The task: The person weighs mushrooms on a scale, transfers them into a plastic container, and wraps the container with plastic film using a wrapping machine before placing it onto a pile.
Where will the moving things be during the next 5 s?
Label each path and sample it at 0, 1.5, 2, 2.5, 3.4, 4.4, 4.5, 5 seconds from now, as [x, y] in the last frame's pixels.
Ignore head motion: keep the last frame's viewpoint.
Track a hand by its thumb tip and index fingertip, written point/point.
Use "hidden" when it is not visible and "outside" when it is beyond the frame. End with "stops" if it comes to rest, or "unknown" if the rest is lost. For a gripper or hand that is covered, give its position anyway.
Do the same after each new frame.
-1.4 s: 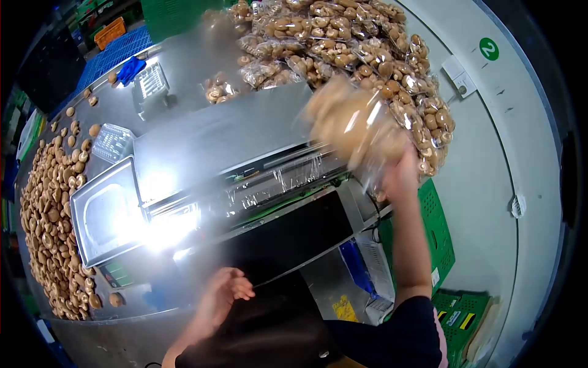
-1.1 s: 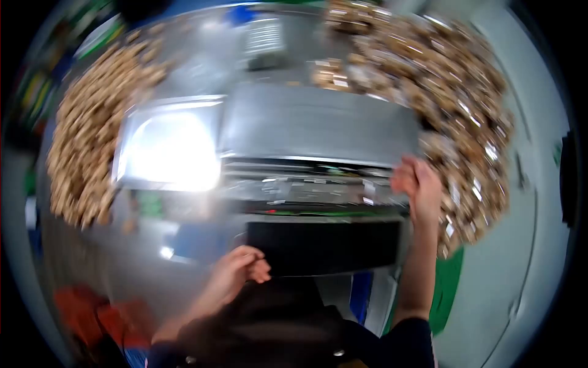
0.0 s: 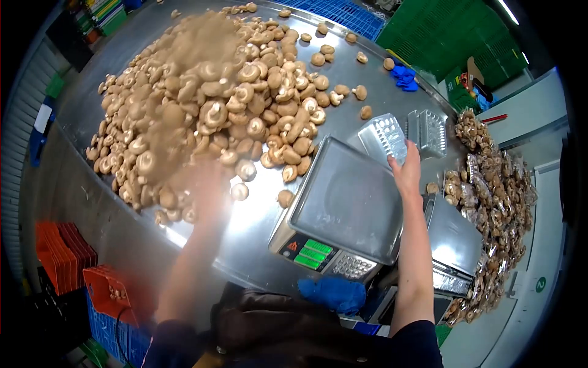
clear plastic tray of mushrooms: [386, 138] [241, 255] [233, 205] [235, 179] [349, 210] [354, 215] stops
left hand: [228, 192]/[220, 165] [207, 252]/[212, 255] [207, 208]/[209, 202] [207, 183]/[205, 175] [316, 216]/[317, 203] [370, 224]/[373, 201] [370, 224]/[373, 201] [346, 232]/[346, 210]
right hand: [392, 158]/[405, 143] [262, 234]/[260, 218] [258, 204]/[258, 196] [261, 182]/[257, 175] [379, 235]/[385, 222] [369, 219]/[377, 205] [371, 218]/[376, 205] [382, 224]/[387, 211]

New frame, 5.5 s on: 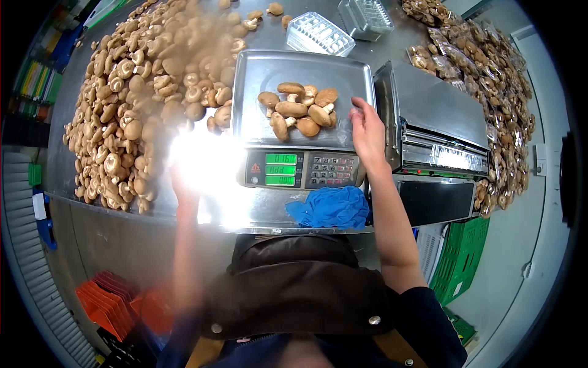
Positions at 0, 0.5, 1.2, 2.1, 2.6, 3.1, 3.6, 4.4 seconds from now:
clear plastic tray of mushrooms: [298, 110] [300, 111] [462, 118] [474, 121] [469, 128] [461, 196] [438, 231] [454, 271]
sheet of clear plastic film: [447, 157] [447, 157] [447, 157] [473, 161] [451, 130] [447, 192] [429, 229] [444, 274]
left hand: [195, 165]/[192, 154] [259, 124]/[255, 110] [442, 119]/[436, 104] [451, 162]/[452, 161] [451, 116]/[447, 101] [443, 189]/[440, 186] [389, 217]/[383, 234] [466, 250]/[464, 232]
right hand: [354, 111]/[352, 100] [342, 128]/[340, 104] [474, 136]/[472, 119] [503, 178]/[499, 177] [482, 122]/[478, 121] [470, 187]/[469, 188] [459, 212]/[456, 225] [421, 261]/[410, 258]

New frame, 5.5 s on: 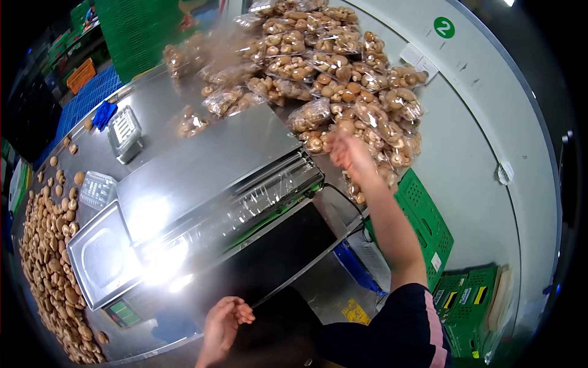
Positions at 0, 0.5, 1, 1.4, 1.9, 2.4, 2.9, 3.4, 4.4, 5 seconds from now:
clear plastic tray of mushrooms: hidden hidden [62, 215] [84, 200] [84, 202] [69, 198] [92, 341] [78, 308] [68, 305] [93, 269]
large brown mushroom: hidden hidden hidden hidden hidden hidden hidden [72, 286] [70, 290] [102, 259]
left hand: [230, 302]/[240, 302] [185, 317]/[195, 315] [108, 330]/[112, 329] [95, 340]/[83, 337] [89, 324]/[80, 318] [92, 345]/[85, 342] [93, 352]/[96, 350] [84, 322]/[84, 319] [74, 324]/[70, 317] [96, 294]/[83, 280]
right hand: [342, 130]/[329, 139] [193, 177]/[211, 189] [79, 220]/[80, 212] [99, 206]/[97, 177] [96, 209]/[95, 180] [78, 193]/[74, 182] [87, 319]/[80, 305] [81, 295]/[82, 295] [76, 296]/[69, 285] [112, 267]/[103, 241]

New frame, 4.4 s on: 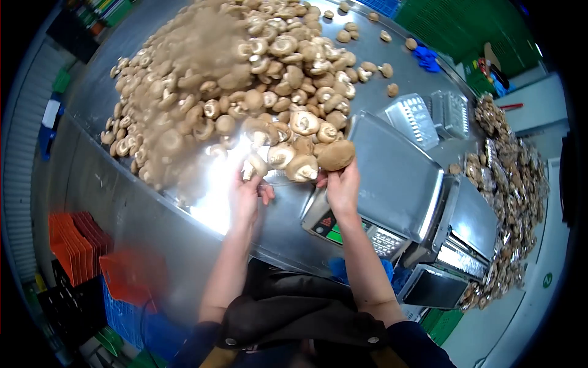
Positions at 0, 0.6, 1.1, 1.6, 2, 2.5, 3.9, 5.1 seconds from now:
clear plastic tray of mushrooms: [292, 152] [394, 185] [389, 185] [389, 185] [389, 185] [393, 189] [399, 189] [490, 240]
large brown mushroom: [336, 155] [420, 199] [436, 205] [426, 187] [416, 172] [406, 184] [401, 182] [493, 234]
left hand: [259, 172]/[252, 153] [361, 197]/[360, 168] [371, 209]/[365, 168] [258, 171]/[247, 158] [358, 202]/[360, 177] [264, 190]/[254, 175] [361, 181]/[360, 172] [463, 260]/[472, 254]
right hand: [329, 166]/[334, 146] [409, 207]/[430, 189] [422, 214]/[449, 193] [413, 162]/[419, 155] [408, 174]/[416, 165] [420, 195]/[424, 182] [425, 191]/[429, 182] [486, 272]/[488, 266]

